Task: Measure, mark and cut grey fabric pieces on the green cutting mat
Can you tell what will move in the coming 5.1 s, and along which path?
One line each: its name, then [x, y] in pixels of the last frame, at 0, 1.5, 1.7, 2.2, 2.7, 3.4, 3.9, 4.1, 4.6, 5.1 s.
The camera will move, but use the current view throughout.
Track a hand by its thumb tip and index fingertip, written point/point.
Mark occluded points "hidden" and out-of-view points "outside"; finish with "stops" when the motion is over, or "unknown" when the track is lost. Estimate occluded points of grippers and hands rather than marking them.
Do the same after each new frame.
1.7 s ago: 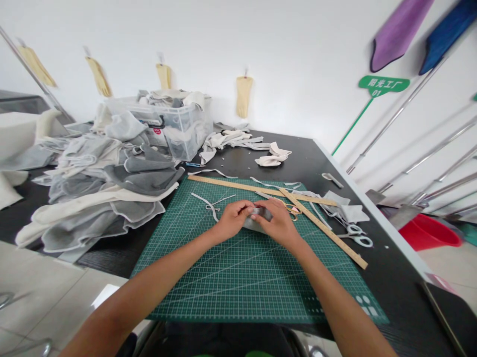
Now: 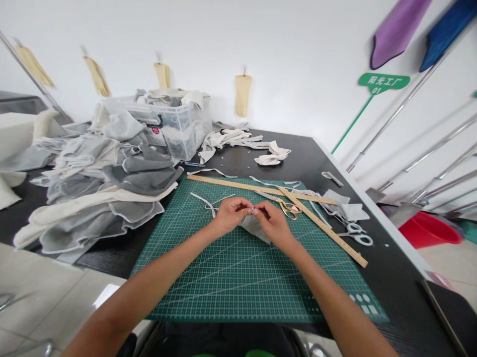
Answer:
small grey fabric piece: [254, 226] [263, 221] [263, 220] [266, 220] [267, 218] [264, 218] [263, 217] [264, 216] [262, 236] [258, 233]
left hand: [256, 211]/[253, 206] [253, 216]/[252, 213] [249, 216]/[254, 215] [256, 218]/[253, 215] [256, 214]/[248, 212] [255, 211]/[252, 209] [252, 207]/[248, 206] [251, 206]/[248, 206] [264, 221]/[259, 224] [257, 215]/[253, 217]
right hand: [254, 210]/[254, 213] [273, 199]/[270, 202] [273, 199]/[270, 202] [276, 198]/[273, 201] [283, 198]/[280, 199] [285, 199]/[281, 202] [288, 197]/[284, 199] [289, 196]/[286, 199] [285, 194]/[282, 199] [276, 199]/[274, 204]

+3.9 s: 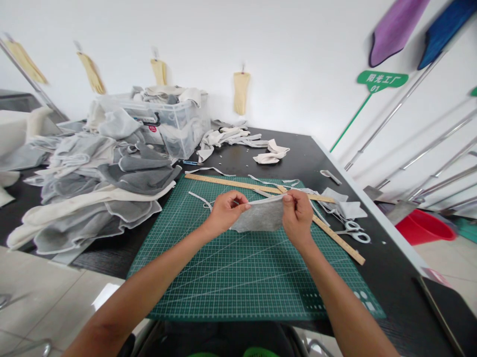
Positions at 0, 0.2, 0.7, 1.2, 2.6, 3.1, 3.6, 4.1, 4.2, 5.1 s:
small grey fabric piece: [262, 216] [263, 214] [261, 235] [257, 232] [247, 233] [246, 233] [246, 230] [246, 229] [245, 228] [252, 227]
left hand: [250, 206]/[247, 205] [250, 205]/[246, 205] [262, 219]/[258, 223] [256, 214]/[252, 215] [253, 215]/[249, 213] [253, 212]/[248, 214] [254, 209]/[248, 213] [255, 209]/[249, 212] [254, 210]/[250, 212] [255, 215]/[253, 215]
right hand: [287, 196]/[283, 198] [288, 194]/[284, 197] [284, 192]/[281, 198] [275, 197]/[273, 203] [252, 212]/[251, 214] [253, 212]/[251, 213] [254, 211]/[251, 212] [253, 212]/[250, 213] [253, 211]/[251, 213] [254, 209]/[253, 210]

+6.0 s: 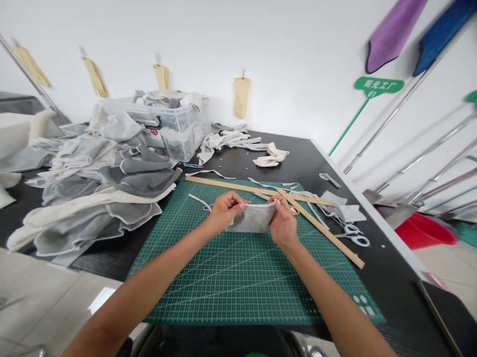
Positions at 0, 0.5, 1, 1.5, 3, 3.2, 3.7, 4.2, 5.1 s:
small grey fabric piece: [252, 218] [254, 223] [253, 224] [249, 217] [243, 240] [244, 239] [244, 241] [242, 246] [241, 232]
left hand: [248, 204]/[242, 205] [257, 220]/[253, 205] [255, 214]/[246, 219] [248, 204]/[236, 213] [254, 209]/[253, 215] [253, 208]/[252, 209] [251, 210]/[251, 209] [257, 221]/[253, 215] [250, 209]/[243, 210]
right hand: [277, 200]/[274, 202] [272, 201]/[272, 200] [272, 203]/[271, 201] [269, 205]/[271, 198] [257, 209]/[260, 203] [259, 209]/[259, 202] [261, 207]/[262, 201] [262, 209]/[257, 211] [259, 204]/[260, 196]

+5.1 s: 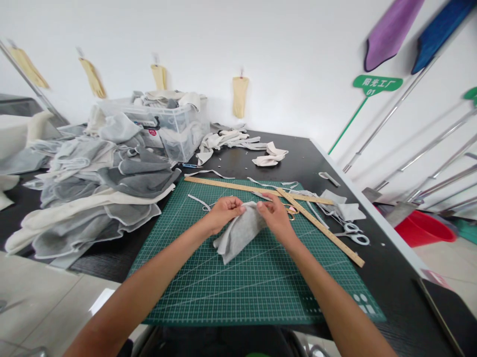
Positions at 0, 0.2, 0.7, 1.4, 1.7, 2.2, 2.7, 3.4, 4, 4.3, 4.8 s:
small grey fabric piece: [241, 232] [240, 225] [244, 221] [241, 222] [243, 217] [242, 220] [242, 242] [248, 244] [247, 238] [244, 242] [246, 233]
left hand: [249, 209]/[243, 210] [242, 199]/[237, 202] [241, 198]/[235, 202] [237, 210]/[235, 200] [233, 212]/[238, 206] [234, 210]/[233, 206] [238, 216]/[244, 202] [245, 214]/[243, 212] [235, 208]/[234, 207] [233, 209]/[235, 205] [230, 207]/[231, 206]
right hand: [258, 203]/[260, 196] [257, 206]/[256, 211] [251, 209]/[249, 205] [244, 223]/[242, 220] [225, 250]/[233, 231] [225, 268]/[232, 230] [248, 216]/[249, 208] [251, 214]/[251, 216] [259, 212]/[255, 206] [243, 222]/[239, 211] [233, 234]/[236, 213]

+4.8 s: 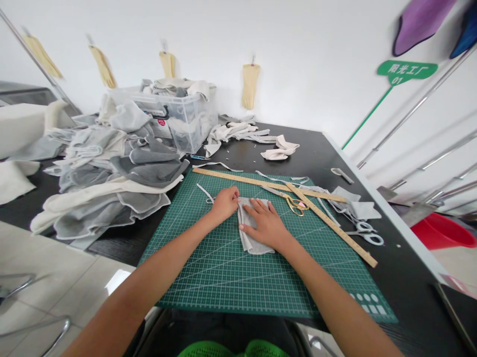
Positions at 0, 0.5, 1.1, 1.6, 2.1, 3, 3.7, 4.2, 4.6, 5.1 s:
short wooden ruler: [330, 223] [332, 223] [335, 220] [281, 215] [279, 221] stops
long wooden ruler: [269, 184] [269, 184] [269, 184] [269, 184] [269, 184] [270, 188] [271, 190] [261, 203] [264, 198] [266, 199]
left hand: [238, 200]/[239, 198] [239, 199]/[242, 201] [239, 201]/[241, 201] [236, 200]/[240, 200] [242, 200]/[238, 204] [240, 207]/[239, 203] [240, 205]/[236, 207] [246, 212]/[239, 201] stops
right hand: [241, 227]/[244, 206] [303, 196]/[306, 193] [308, 198]/[309, 197] [266, 211]/[258, 207] [256, 215]/[258, 217] [307, 197]/[303, 193] [298, 193]/[299, 191] [277, 204]/[283, 212] [280, 203]/[281, 201] [286, 206]/[286, 207]

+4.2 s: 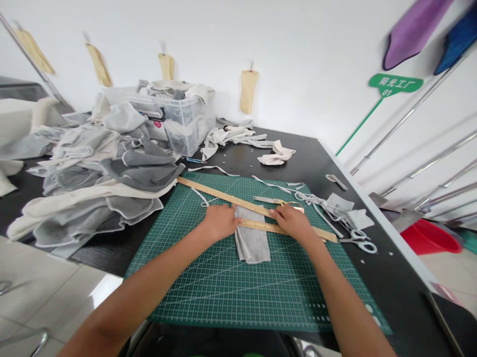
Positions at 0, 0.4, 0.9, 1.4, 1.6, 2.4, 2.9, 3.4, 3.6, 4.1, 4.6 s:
left hand: [242, 219]/[235, 207] [242, 218]/[235, 206] [239, 218]/[234, 208] [239, 220]/[229, 217] [239, 219]/[230, 218] [239, 210]/[238, 212] [238, 210]/[239, 211] [236, 239]/[249, 230] [236, 246]/[247, 238] [242, 242]/[251, 241] [243, 239]/[252, 230]
right hand: [273, 210]/[279, 218] [276, 209]/[278, 206] [282, 212]/[282, 213] [284, 211]/[288, 217] [278, 212]/[276, 212] [270, 211]/[267, 209] [248, 232]/[246, 238] [252, 227]/[254, 225] stops

